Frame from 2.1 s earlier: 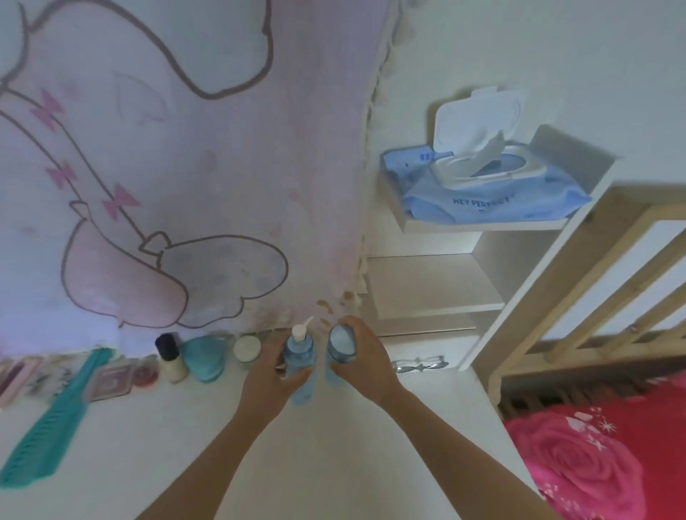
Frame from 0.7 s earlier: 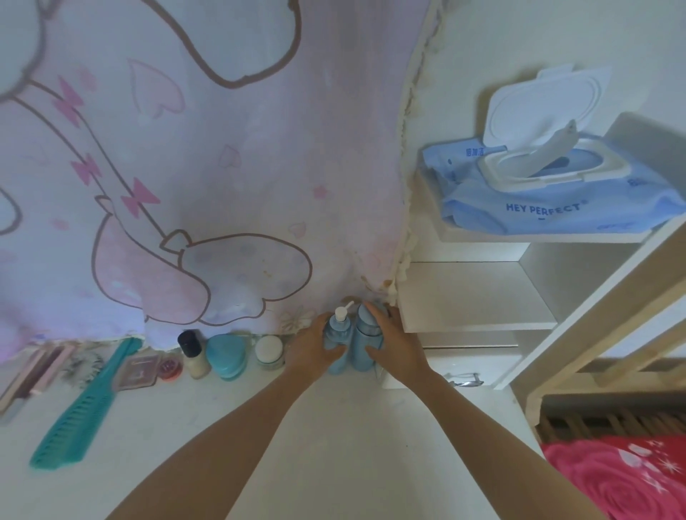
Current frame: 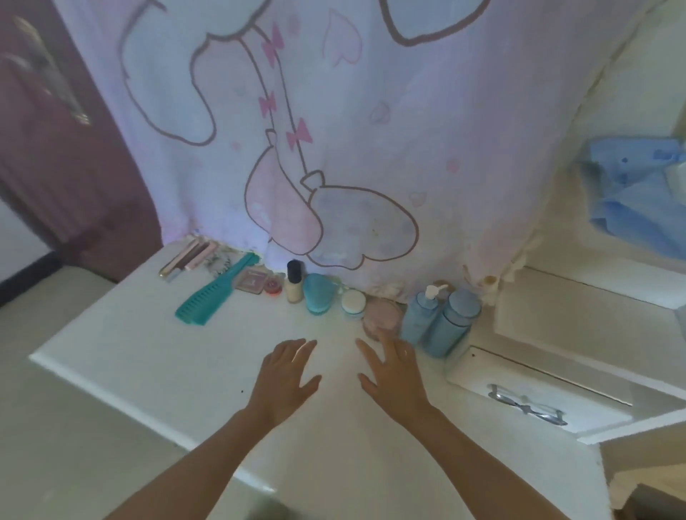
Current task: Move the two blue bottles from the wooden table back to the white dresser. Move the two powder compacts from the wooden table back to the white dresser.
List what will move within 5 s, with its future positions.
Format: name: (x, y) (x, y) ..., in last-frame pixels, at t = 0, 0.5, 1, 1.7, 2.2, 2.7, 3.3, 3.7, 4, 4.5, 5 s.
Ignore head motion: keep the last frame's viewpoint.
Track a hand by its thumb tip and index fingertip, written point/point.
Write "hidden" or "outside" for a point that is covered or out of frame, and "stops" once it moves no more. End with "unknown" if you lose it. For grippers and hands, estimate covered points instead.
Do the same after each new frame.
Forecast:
left hand: (320, 385)/(312, 353) (68, 490)/(49, 448) unknown
right hand: (357, 384)/(361, 337) (164, 449)/(167, 406) outside unknown

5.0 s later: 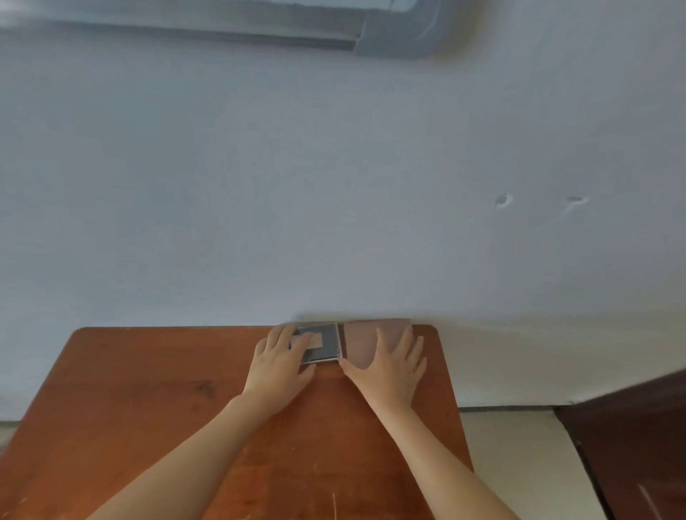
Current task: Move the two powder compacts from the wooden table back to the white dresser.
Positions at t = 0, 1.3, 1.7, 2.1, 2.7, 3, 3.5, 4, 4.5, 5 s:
dark grey powder compact: (316, 342) (262, 407) (259, 421) outside hidden hidden hidden hidden hidden hidden
pink powder compact: (375, 341) (367, 400) (369, 464) outside hidden hidden hidden hidden hidden hidden
left hand: (313, 361)/(312, 329) (265, 436)/(246, 390) (251, 458)/(247, 399) outside unknown
right hand: (341, 355)/(384, 321) (362, 431)/(359, 361) (341, 501)/(378, 412) outside unknown

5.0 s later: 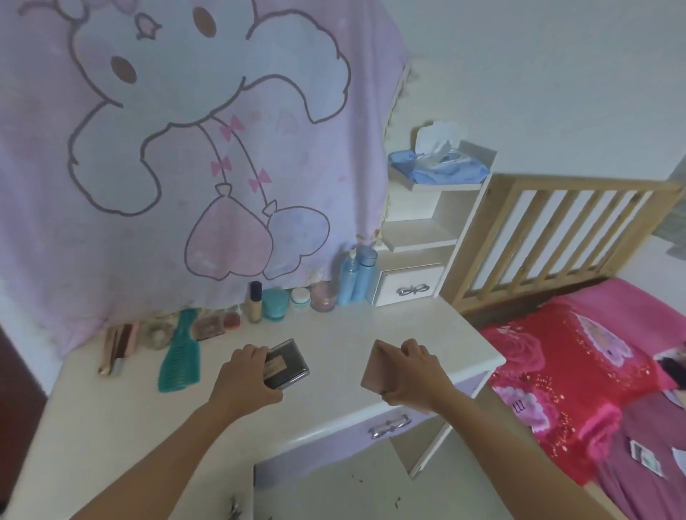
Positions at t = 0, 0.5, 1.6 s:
dark grey powder compact: (282, 366) (288, 331) (279, 330)
pink powder compact: (383, 369) (348, 330) (313, 321)
left hand: (284, 387)/(272, 353) (289, 344)/(279, 320) (278, 336)/(263, 313)
right hand: (382, 390)/(378, 336) (353, 345)/(340, 313) (320, 333)/(301, 310)

